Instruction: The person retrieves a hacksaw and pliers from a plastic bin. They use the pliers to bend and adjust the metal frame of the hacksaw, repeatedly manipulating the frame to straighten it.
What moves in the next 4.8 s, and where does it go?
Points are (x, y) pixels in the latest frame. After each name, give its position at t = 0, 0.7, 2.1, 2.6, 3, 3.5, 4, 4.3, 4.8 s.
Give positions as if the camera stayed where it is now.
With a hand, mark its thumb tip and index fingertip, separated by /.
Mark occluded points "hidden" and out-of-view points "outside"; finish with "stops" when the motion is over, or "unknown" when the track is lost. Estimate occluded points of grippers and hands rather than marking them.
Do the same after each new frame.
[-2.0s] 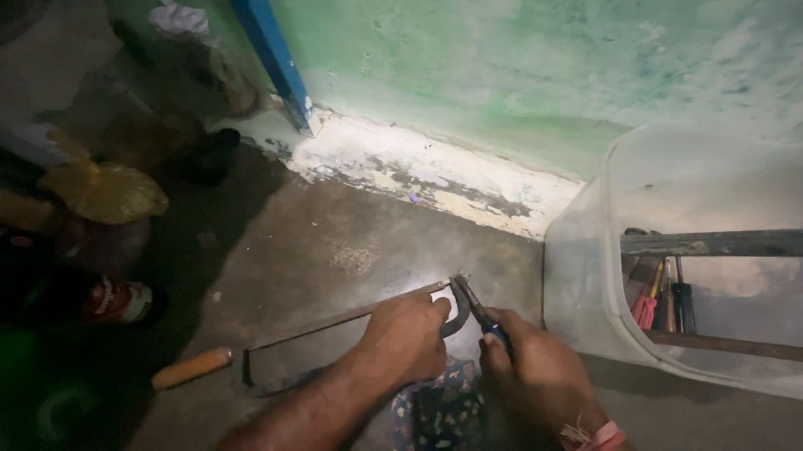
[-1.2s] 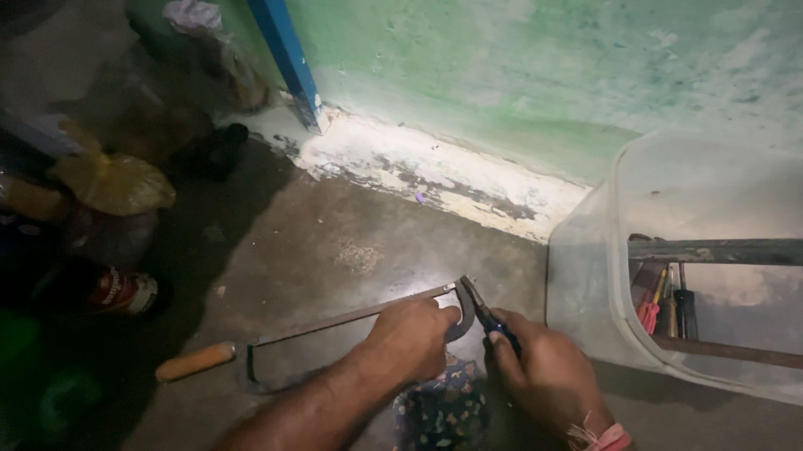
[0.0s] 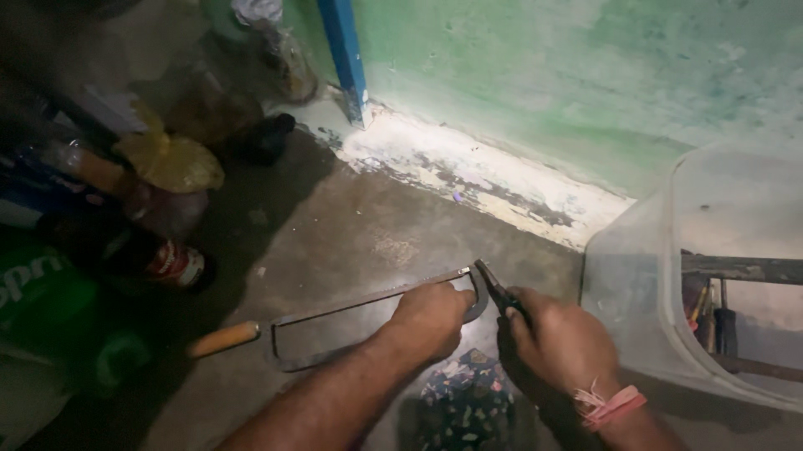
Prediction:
left hand: (448, 324)/(461, 313) (446, 318)/(460, 308) (452, 320)/(465, 309) (450, 323)/(463, 310) (452, 330)/(464, 312) (453, 319)/(464, 302) (445, 289)/(456, 276) (452, 278)/(449, 269) (456, 268)/(450, 262)

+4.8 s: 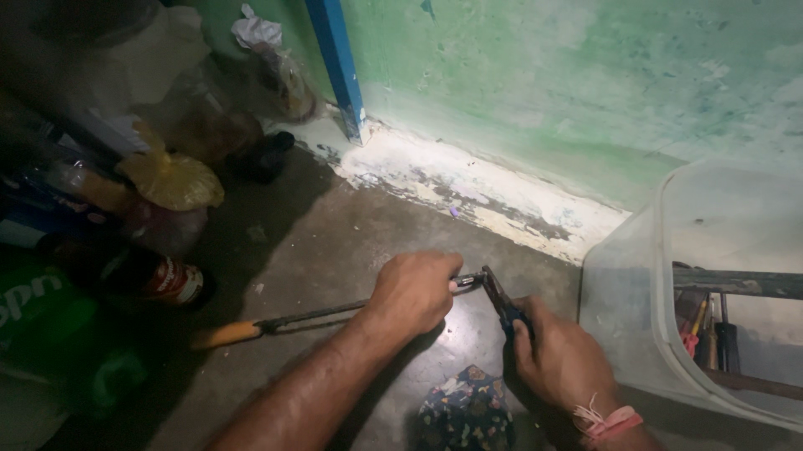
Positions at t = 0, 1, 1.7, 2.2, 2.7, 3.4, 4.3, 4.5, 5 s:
hacksaw with wooden handle: (351, 311) (352, 286) (360, 279) (341, 286) (361, 326) stops
blue-handled pliers: (507, 309) (509, 309) (516, 310) (515, 322) (523, 319) (522, 317) (522, 311) (517, 312) (514, 311)
left hand: (457, 283)/(450, 277) (442, 242)/(444, 231) (447, 241)/(444, 232) (430, 248)/(430, 238) (465, 359)/(460, 332) (454, 346)/(460, 336) stops
right hand: (517, 325)/(517, 308) (521, 322)/(522, 307) (527, 325)/(525, 309) (533, 339)/(529, 318) (534, 334)/(533, 310) (529, 330)/(537, 312) (532, 325)/(535, 307) (525, 326)/(525, 306) (519, 327)/(523, 306)

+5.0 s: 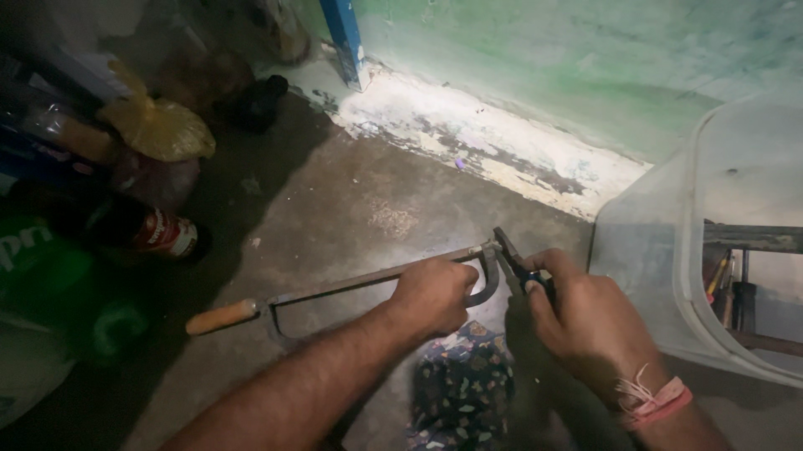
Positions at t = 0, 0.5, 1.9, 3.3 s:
left hand: (452, 304)/(461, 296) (452, 308)/(462, 298) (472, 325)/(470, 303) (468, 290)/(466, 274)
right hand: (528, 285)/(532, 263) (525, 289)/(532, 264) (526, 289)/(528, 271) (529, 294)/(535, 280)

